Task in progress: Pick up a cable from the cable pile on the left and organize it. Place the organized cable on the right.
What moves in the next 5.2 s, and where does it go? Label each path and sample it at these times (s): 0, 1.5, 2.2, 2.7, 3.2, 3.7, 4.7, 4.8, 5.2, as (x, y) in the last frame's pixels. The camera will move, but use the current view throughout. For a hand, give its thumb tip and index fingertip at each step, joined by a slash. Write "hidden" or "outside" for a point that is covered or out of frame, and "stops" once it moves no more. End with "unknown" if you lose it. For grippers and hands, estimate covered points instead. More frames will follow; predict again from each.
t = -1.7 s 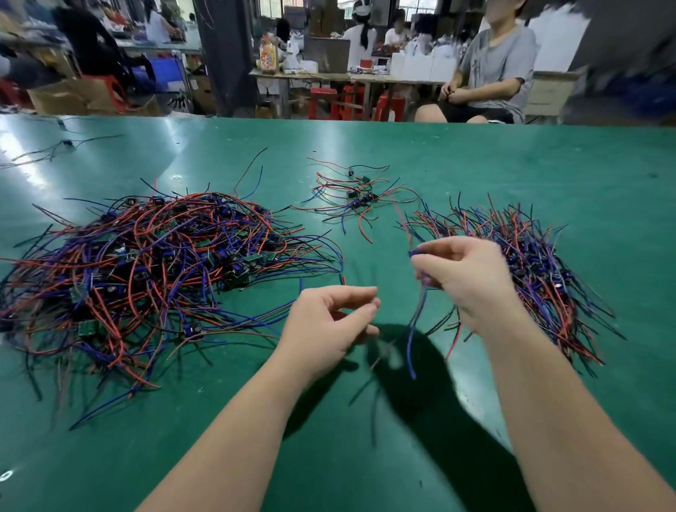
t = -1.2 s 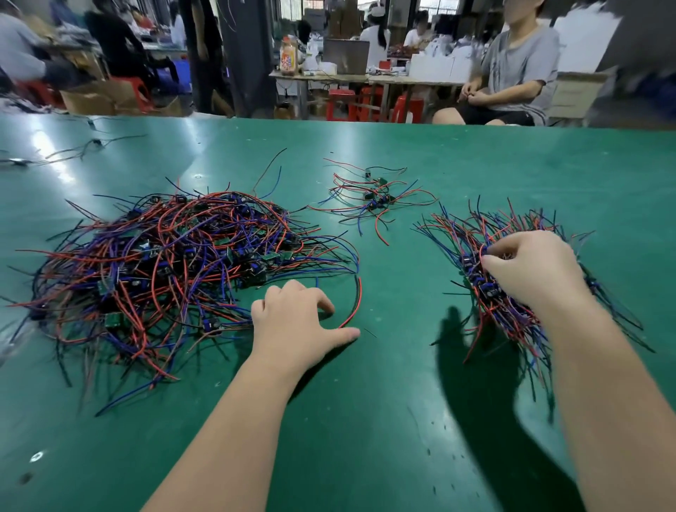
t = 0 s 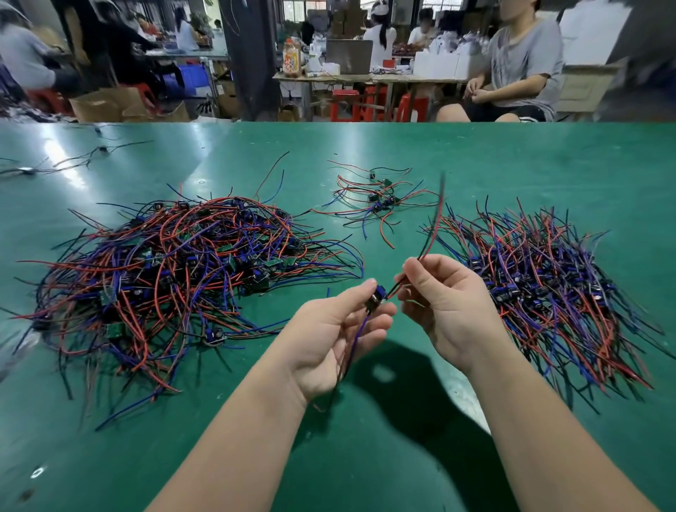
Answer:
red, blue and black wired circuit module: (376, 299) (379, 273) (395, 329) (410, 365) (396, 359) (408, 277) hidden hidden hidden
red, blue and black wired circuit module: hidden hidden hidden hidden hidden hidden (332, 344) (334, 339) (385, 302)
left hand: (377, 283)/(389, 304) (377, 270)/(374, 280) (410, 320)/(405, 337) (430, 357)/(417, 369) (416, 345)/(403, 359) (375, 296)/(385, 296) (343, 262)/(339, 263) (332, 259)/(332, 261) (372, 285)/(379, 305)
right hand: (407, 265)/(410, 269) (390, 279)/(382, 269) (404, 295)/(397, 298) (450, 266)/(461, 264) (493, 256)/(482, 269) (394, 278)/(400, 266) (333, 341)/(327, 318) (331, 333)/(329, 322) (392, 278)/(384, 271)

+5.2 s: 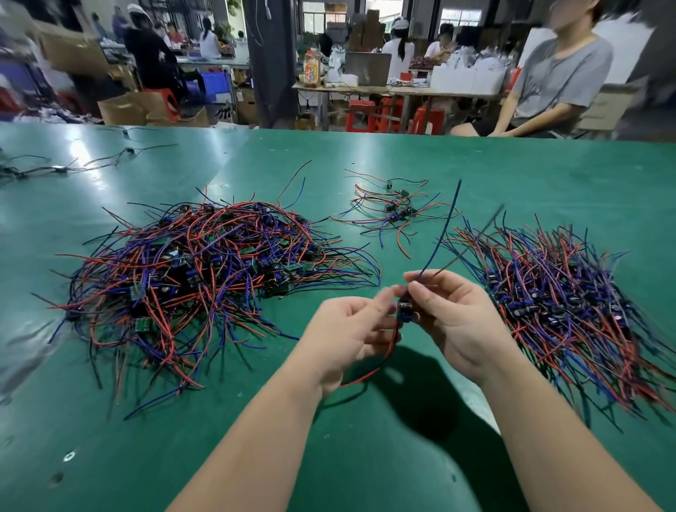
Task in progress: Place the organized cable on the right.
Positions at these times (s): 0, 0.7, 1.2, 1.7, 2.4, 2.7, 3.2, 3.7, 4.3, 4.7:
red, blue and black wired circuit module: (405, 310) (398, 341) (412, 361) (396, 295) (424, 286) (408, 320) (409, 334) (410, 344) (371, 303) (390, 296)
left hand: (393, 293)/(398, 313) (417, 345)/(404, 349) (430, 371)/(417, 374) (391, 289)/(396, 295) (407, 297)/(416, 295) (413, 322)/(410, 327) (414, 340)/(411, 342) (417, 352)/(413, 351) (373, 295)/(372, 297) (395, 302)/(394, 303)
right hand: (412, 288)/(405, 280) (422, 296)/(424, 298) (466, 278)/(479, 272) (464, 274)/(460, 270) (430, 275)/(420, 280) (403, 304)/(407, 314) (458, 276)/(461, 284) (488, 271)/(494, 284) (414, 288)/(421, 285) (390, 305)/(388, 299)

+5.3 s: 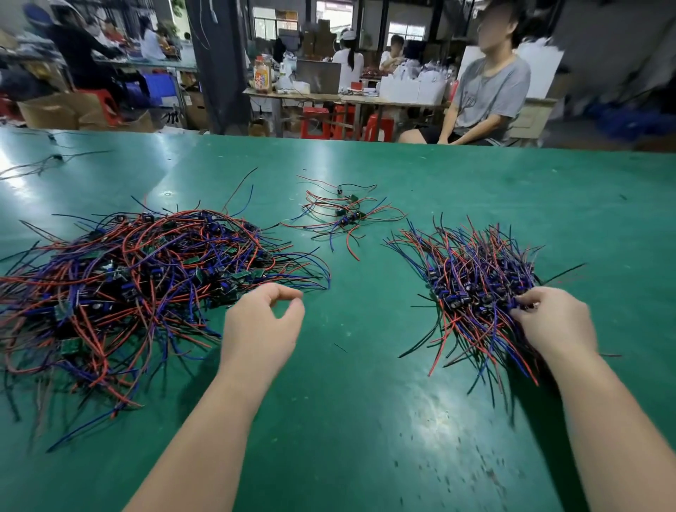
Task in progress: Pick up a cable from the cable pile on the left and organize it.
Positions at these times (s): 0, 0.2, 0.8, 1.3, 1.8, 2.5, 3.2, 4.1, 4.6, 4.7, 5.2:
red, blue and black wired circuit module: hidden hidden (229, 282) (368, 311) (336, 292) (292, 289) (344, 308) (362, 338) (331, 286) (336, 289) (337, 290)
left hand: (295, 298)/(300, 299) (252, 311)/(228, 282) (237, 267)/(248, 268) (368, 333)/(361, 362) (324, 279)/(337, 283) (289, 258)/(288, 272) (351, 316)/(347, 316) (370, 349)/(361, 341) (329, 279)/(341, 287) (333, 283)/(330, 292) (333, 285)/(330, 296)
right hand: (511, 312)/(516, 305) (512, 309)/(518, 302) (327, 320)/(319, 319) (365, 273)/(341, 288) (330, 311)/(306, 337) (388, 282)/(389, 274) (352, 298)/(353, 301) (445, 262)/(433, 275) (338, 308)/(331, 278) (336, 307)/(332, 278) (337, 309)/(340, 275)

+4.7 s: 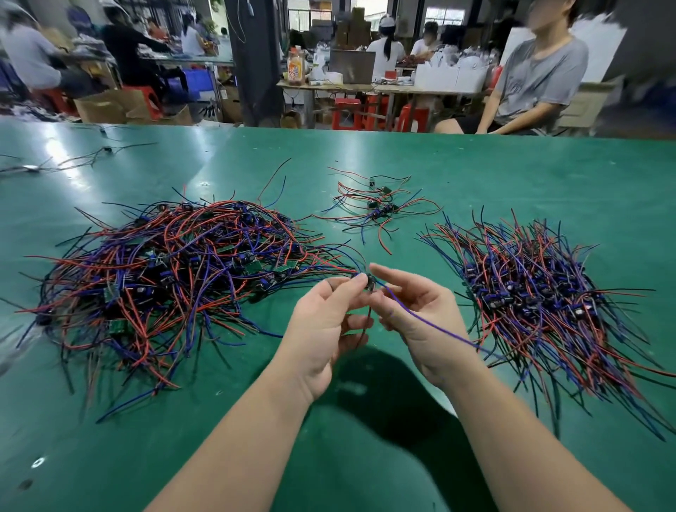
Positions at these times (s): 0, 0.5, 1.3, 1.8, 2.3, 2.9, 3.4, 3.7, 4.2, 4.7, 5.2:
red, blue and black wired circuit module: (370, 282) (371, 283) (386, 309) (402, 321) (430, 350) (351, 289) (383, 327) (408, 315) (476, 281) (565, 324) hidden
left hand: (367, 276)/(363, 285) (367, 278)/(362, 289) (396, 315)/(392, 321) (409, 329)/(407, 332) (434, 360)/(428, 362) (360, 284)/(362, 291) (399, 332)/(410, 317) (393, 323)/(407, 305) (365, 298)/(381, 282) (335, 307)/(345, 292) (290, 312)/(301, 300)
right hand: (371, 300)/(366, 271) (370, 302)/(374, 268) (382, 295)/(381, 273) (403, 290)/(402, 289) (480, 249)/(487, 248) (397, 278)/(403, 274) (375, 305)/(376, 303) (393, 292)/(409, 290) (462, 277)/(465, 264) (552, 328)/(564, 326) (458, 267)/(458, 251)

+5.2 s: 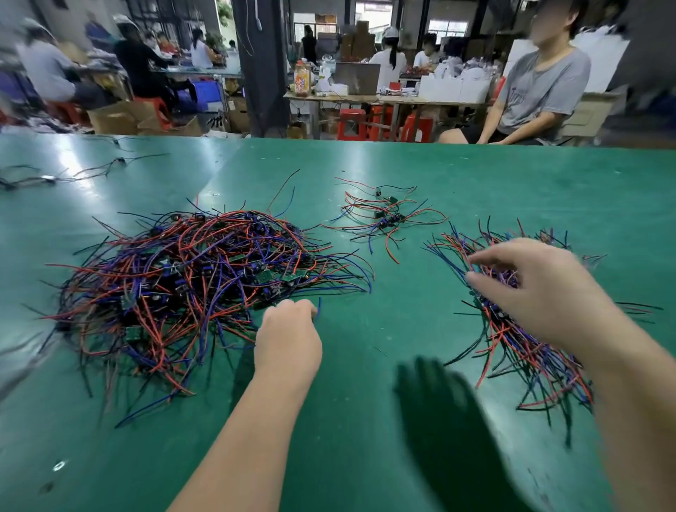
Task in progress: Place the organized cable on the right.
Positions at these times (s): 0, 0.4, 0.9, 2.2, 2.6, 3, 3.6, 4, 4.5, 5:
red, blue and black wired circuit module: hidden hidden (298, 287) (387, 301) (390, 309) (380, 327) (400, 354) (375, 290) (381, 282) (380, 300)
left hand: (300, 321)/(310, 309) (290, 297)/(295, 268) (298, 291)/(298, 279) (387, 297)/(369, 288) (390, 304)/(400, 325) (395, 320)/(385, 336) (413, 357)/(401, 368) (371, 289)/(392, 291) (389, 293)/(384, 290) (397, 315)/(387, 322)
right hand: (467, 277)/(466, 261) (352, 321)/(347, 317) (360, 322)/(350, 322) (388, 286)/(372, 279) (392, 289)/(376, 266) (381, 300)/(385, 294) (462, 262)/(468, 264) (394, 296)/(396, 283) (392, 276)/(387, 275) (388, 288)/(393, 283)

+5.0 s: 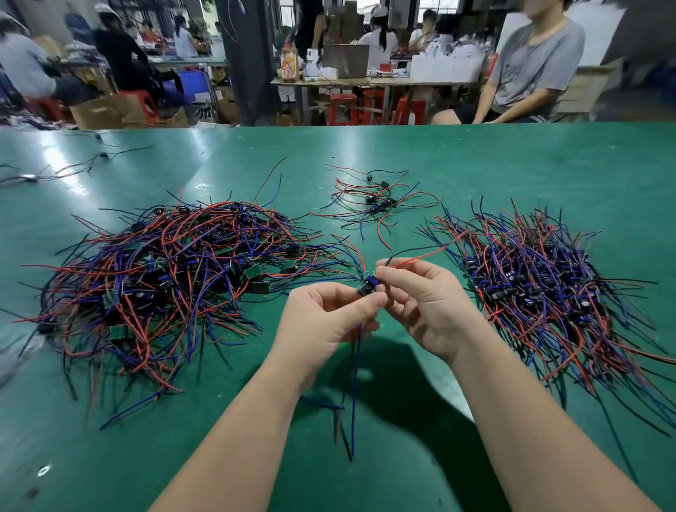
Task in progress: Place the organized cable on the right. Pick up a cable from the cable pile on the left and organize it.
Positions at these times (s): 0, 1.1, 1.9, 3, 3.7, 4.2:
red, blue and black wired circuit module: (369, 286) (390, 330) (350, 285) (478, 272) hidden hidden
red, blue and black wired circuit module: (369, 284) (369, 284) hidden (362, 282) (406, 255) (406, 246)
left hand: (385, 301)/(377, 309) (400, 321)/(390, 349) (346, 290)/(362, 304) (340, 296)/(343, 295) (322, 267)/(337, 269) (335, 277)/(352, 285)
right hand: (377, 274)/(381, 269) (449, 255)/(453, 253) (344, 291)/(349, 283) (475, 268)/(474, 274) (418, 248)/(405, 231) (417, 247)/(417, 250)

